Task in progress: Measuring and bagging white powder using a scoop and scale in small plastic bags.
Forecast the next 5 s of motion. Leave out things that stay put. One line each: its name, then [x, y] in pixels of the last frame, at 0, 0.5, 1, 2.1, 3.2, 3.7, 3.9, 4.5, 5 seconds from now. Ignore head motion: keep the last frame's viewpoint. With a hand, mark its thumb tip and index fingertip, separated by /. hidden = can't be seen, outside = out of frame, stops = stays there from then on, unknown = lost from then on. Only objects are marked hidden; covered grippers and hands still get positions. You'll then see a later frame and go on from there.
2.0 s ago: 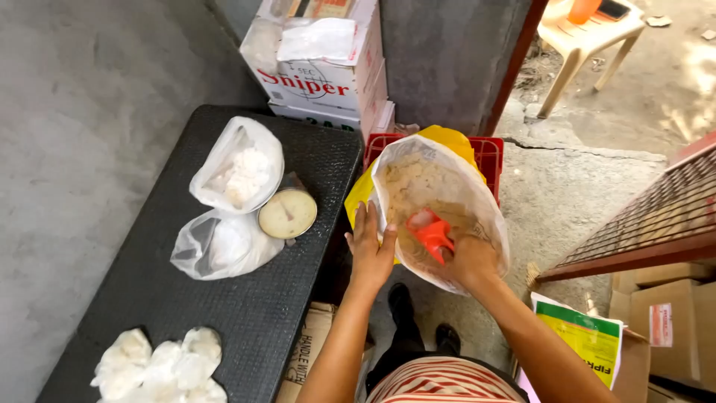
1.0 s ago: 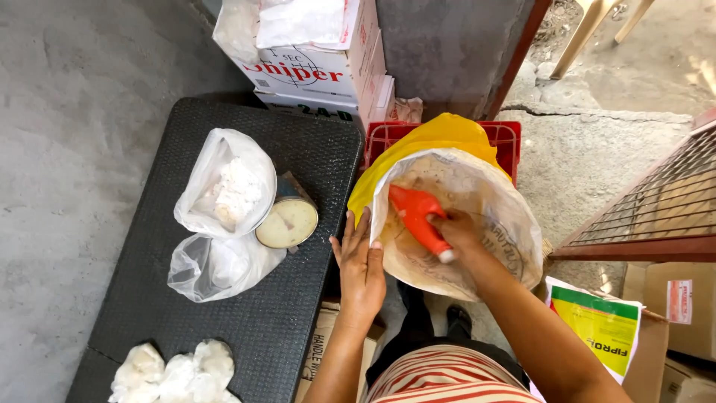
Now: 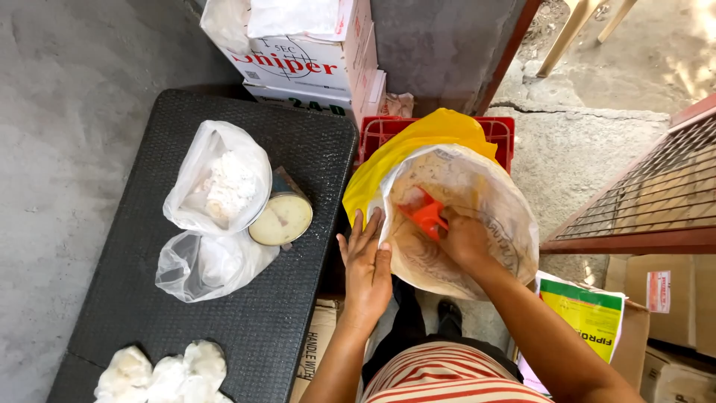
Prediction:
red plastic scoop: [425, 215] [424, 213] [451, 235] [185, 191] [291, 195] [470, 212] [458, 233] [431, 227] [418, 210]
left hand: [385, 245]/[387, 221] [386, 244]/[383, 216] [394, 259]/[370, 229] [193, 231]/[171, 214] [249, 253]/[210, 232] [368, 248]/[338, 225] [380, 250]/[348, 227] [382, 252]/[360, 224] [381, 251]/[356, 222]
right hand: [437, 229]/[442, 215] [437, 225]/[442, 213] [481, 256]/[487, 245] [198, 180]/[193, 174] [319, 198]/[326, 193] [503, 222]/[505, 216] [485, 243]/[488, 234] [451, 233]/[455, 226] [431, 217]/[435, 213]

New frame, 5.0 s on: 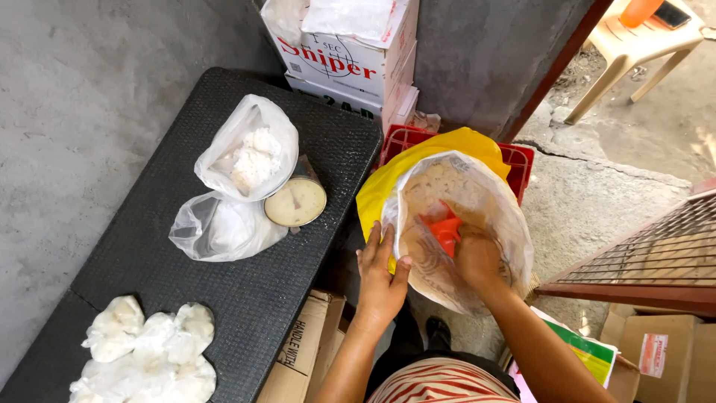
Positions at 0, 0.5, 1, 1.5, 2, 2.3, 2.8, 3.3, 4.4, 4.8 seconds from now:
red plastic scoop: [444, 231] [438, 217] [452, 244] [489, 252] [271, 202] [208, 172] [225, 156] [394, 183] [418, 268] hidden
left hand: [408, 259]/[390, 227] [412, 259]/[393, 226] [417, 263]/[395, 231] [358, 253]/[328, 227] [227, 233]/[202, 216] [214, 219]/[195, 200] [212, 218]/[195, 199] [332, 231]/[316, 202] [291, 226]/[262, 205] [244, 181]/[218, 162]
right hand: [456, 239]/[460, 237] [450, 229]/[454, 223] [473, 261]/[477, 244] [532, 271]/[537, 249] [296, 201]/[299, 178] [229, 162]/[222, 152] [251, 154]/[251, 136] [423, 195]/[428, 197] [400, 215]/[404, 201] [245, 156]/[235, 128]

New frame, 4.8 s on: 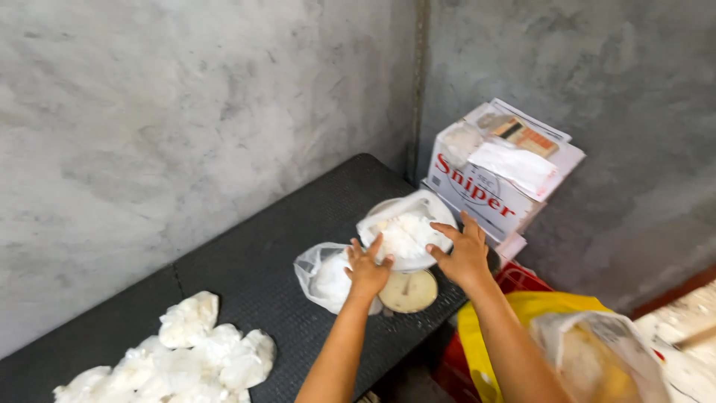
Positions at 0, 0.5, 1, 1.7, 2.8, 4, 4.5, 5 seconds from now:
small plastic bag of white powder: [407, 232] [415, 220] [323, 262] outside [226, 398] outside [200, 387] [244, 381]
left hand: [393, 260]/[380, 235] [387, 229]/[384, 217] [280, 306]/[276, 277] outside outside outside outside [210, 392]/[182, 378]
right hand: [428, 247]/[432, 223] [442, 189]/[439, 184] [347, 213]/[341, 205] [239, 375]/[230, 385] [212, 362]/[210, 368] unknown

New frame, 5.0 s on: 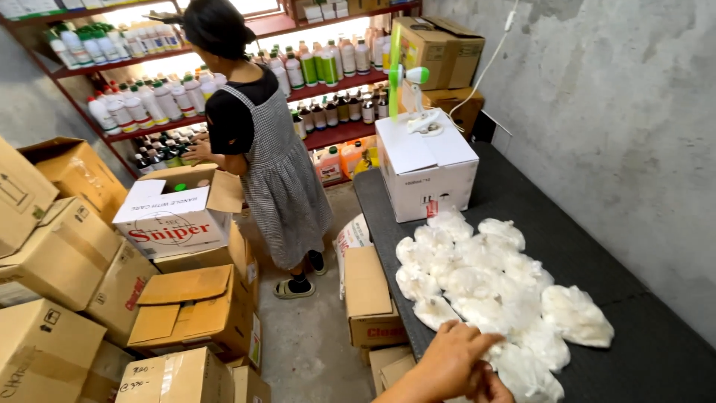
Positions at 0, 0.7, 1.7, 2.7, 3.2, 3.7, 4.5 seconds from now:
small plastic bag of white powder: [483, 386] [480, 391] [481, 392] [472, 388] [466, 390] [462, 386] [466, 396]
left hand: [485, 370]/[501, 343] [488, 373]/[486, 376] [494, 373]/[483, 375] [468, 359]/[464, 360] [447, 356]/[440, 361] outside/[481, 381] outside
right hand: [480, 376]/[476, 362] [500, 369]/[492, 368] [500, 386]/[497, 381] outside/[502, 394] outside outside/[478, 389] outside/[478, 401]

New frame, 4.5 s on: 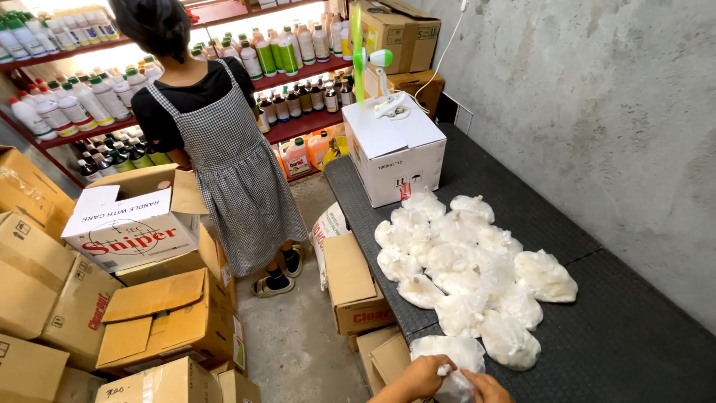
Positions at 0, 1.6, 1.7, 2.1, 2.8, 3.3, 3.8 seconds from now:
left hand: [450, 376]/[455, 370] [435, 348]/[438, 347] [441, 341]/[442, 341] [446, 335]/[448, 337] [460, 348]/[461, 341] [445, 346]/[448, 342] [452, 345]/[448, 343]
right hand: [473, 389]/[461, 367] [476, 366]/[478, 372] [474, 357]/[472, 360] [476, 342]/[466, 341] [455, 351]/[453, 343] [456, 346]/[452, 340] [457, 342]/[461, 340]

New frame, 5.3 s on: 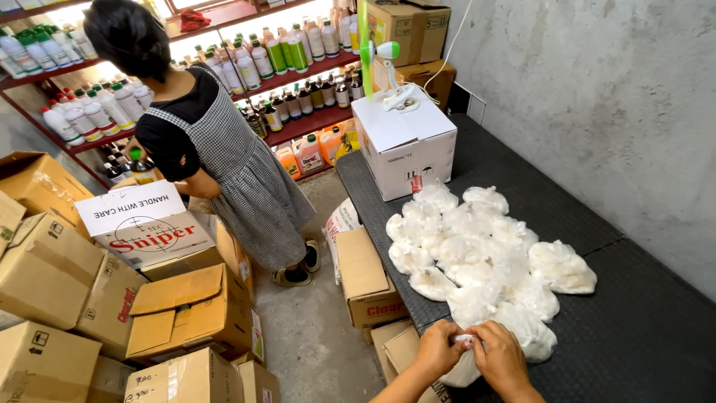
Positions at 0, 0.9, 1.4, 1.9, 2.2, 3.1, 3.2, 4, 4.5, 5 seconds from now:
small plastic bag of white powder: [462, 365] [459, 361] [463, 365] [472, 360] [462, 367] [559, 344] [573, 339] [623, 316] [604, 326] [604, 326]
left hand: [470, 345]/[462, 339] [460, 334]/[459, 333] [468, 341]/[466, 338] [468, 372]/[459, 333] [450, 360]/[450, 350] [550, 319]/[559, 316] [565, 314]/[573, 310] [577, 313]/[583, 297] [559, 367]/[573, 354] outside
right hand: [473, 337]/[471, 331] [474, 344]/[476, 335] [486, 346]/[492, 348] [494, 353]/[501, 353] [466, 376]/[468, 355] [578, 362]/[582, 360] [594, 356]/[598, 353] [600, 336]/[621, 325] [563, 382]/[600, 382] outside

